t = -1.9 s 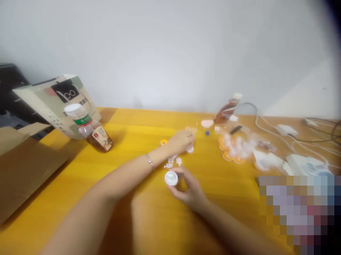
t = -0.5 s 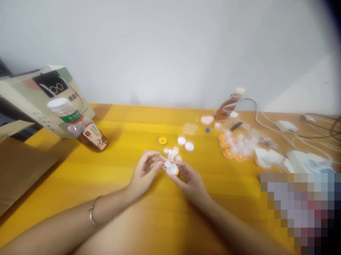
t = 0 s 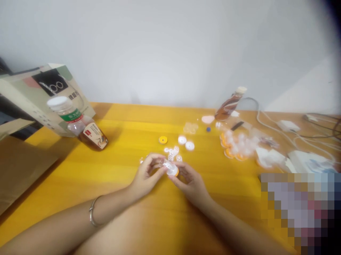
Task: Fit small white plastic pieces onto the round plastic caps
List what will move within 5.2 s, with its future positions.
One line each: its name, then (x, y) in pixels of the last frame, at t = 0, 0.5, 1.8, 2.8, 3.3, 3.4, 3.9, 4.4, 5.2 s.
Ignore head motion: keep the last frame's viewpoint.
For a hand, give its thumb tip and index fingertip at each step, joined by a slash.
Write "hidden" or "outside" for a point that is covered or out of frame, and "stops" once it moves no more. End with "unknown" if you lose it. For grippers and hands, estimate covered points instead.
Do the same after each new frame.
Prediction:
round white and orange cap assembly: (173, 171) (173, 172) (171, 175) (170, 176) (169, 180) (169, 179) (169, 176) (171, 175) (169, 173)
left hand: (165, 168)/(164, 159) (167, 170)/(165, 161) (164, 173)/(168, 162) (165, 170)/(168, 162) (164, 172)/(169, 164) (165, 172)/(166, 165) (167, 172)/(166, 162) (169, 173)/(165, 165) (167, 171)/(171, 157)
right hand: (171, 176)/(170, 164) (171, 178)/(170, 167) (171, 179)/(169, 172) (171, 179)/(169, 174) (176, 179)/(166, 176) (172, 182)/(167, 177) (169, 180)/(167, 174) (168, 180)/(170, 172) (172, 176)/(168, 171)

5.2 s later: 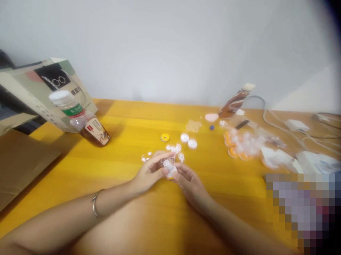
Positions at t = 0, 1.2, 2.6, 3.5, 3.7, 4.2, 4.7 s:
left hand: (168, 168)/(173, 154) (168, 167)/(171, 158) (167, 165)/(171, 155) (165, 168)/(171, 162) (166, 169)/(171, 157) (165, 167)/(170, 162) (167, 168)/(171, 160)
right hand: (174, 173)/(170, 168) (172, 175)/(172, 169) (173, 174)/(178, 170) (174, 176)/(176, 171) (173, 175)/(176, 169) (177, 172)/(174, 173) (177, 171)/(174, 174)

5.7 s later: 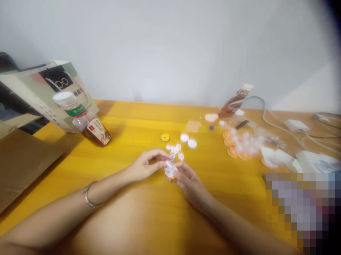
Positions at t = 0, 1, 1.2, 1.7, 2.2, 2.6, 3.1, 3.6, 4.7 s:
round white and orange cap assembly: (170, 172) (172, 173) (173, 170) (174, 171) (173, 169) (171, 171) (196, 156) (218, 135) (219, 134)
clear plastic cover: (169, 168) (167, 169) (168, 164) (170, 165) (169, 165) (168, 167) (196, 153) (217, 134) (219, 133)
left hand: (166, 162)/(172, 157) (167, 170)/(172, 167) (168, 169)/(173, 158) (174, 174)/(175, 170) (175, 174)/(172, 169) (175, 181)/(165, 172) (178, 202)/(180, 186) (179, 211)/(182, 196) (166, 166)/(173, 159)
right hand: (176, 171)/(175, 169) (175, 175)/(174, 171) (177, 173)/(177, 167) (181, 167)/(174, 168) (180, 171)/(178, 165) (175, 175)/(173, 167) (192, 157)/(191, 154) (218, 133)/(221, 131) (184, 157)/(188, 165)

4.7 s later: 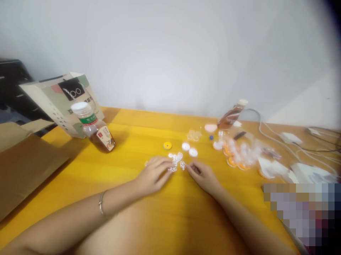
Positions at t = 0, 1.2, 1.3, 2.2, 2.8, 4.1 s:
round orange plastic cap: (167, 145) (167, 145) (167, 145) (172, 153) (173, 184) (173, 184)
left hand: (170, 174)/(176, 168) (176, 188)/(179, 182) (175, 179)/(177, 173) (169, 157)/(169, 157) (165, 184)/(170, 187) (145, 160)/(147, 162)

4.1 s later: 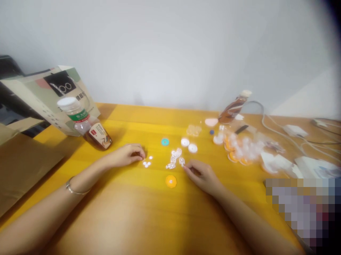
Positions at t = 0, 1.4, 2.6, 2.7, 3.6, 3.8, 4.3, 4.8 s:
left hand: (143, 157)/(145, 159) (155, 161)/(154, 161) (165, 185)/(173, 182) (164, 182)/(173, 179) (163, 185)/(169, 179) stops
right hand: (185, 167)/(189, 174) (174, 184)/(169, 175) (173, 184)/(169, 173) (172, 184)/(168, 172) (172, 184)/(168, 178) (172, 184)/(168, 179) (172, 184)/(169, 180) (172, 184)/(170, 183)

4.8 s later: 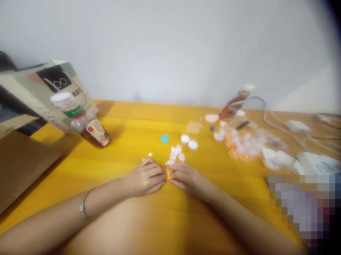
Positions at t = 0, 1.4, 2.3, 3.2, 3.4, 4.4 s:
round orange plastic cap: (169, 174) (172, 166) stops
small white plastic piece: (150, 154) (150, 154) hidden hidden hidden (171, 170)
left hand: (163, 182)/(169, 178) (148, 150)/(151, 149) (153, 155)/(154, 154) (165, 173)/(168, 172) (165, 174)/(171, 172) (151, 161)/(150, 160)
right hand: (172, 181)/(170, 180) (172, 172)/(173, 164) (171, 172)/(170, 162) stops

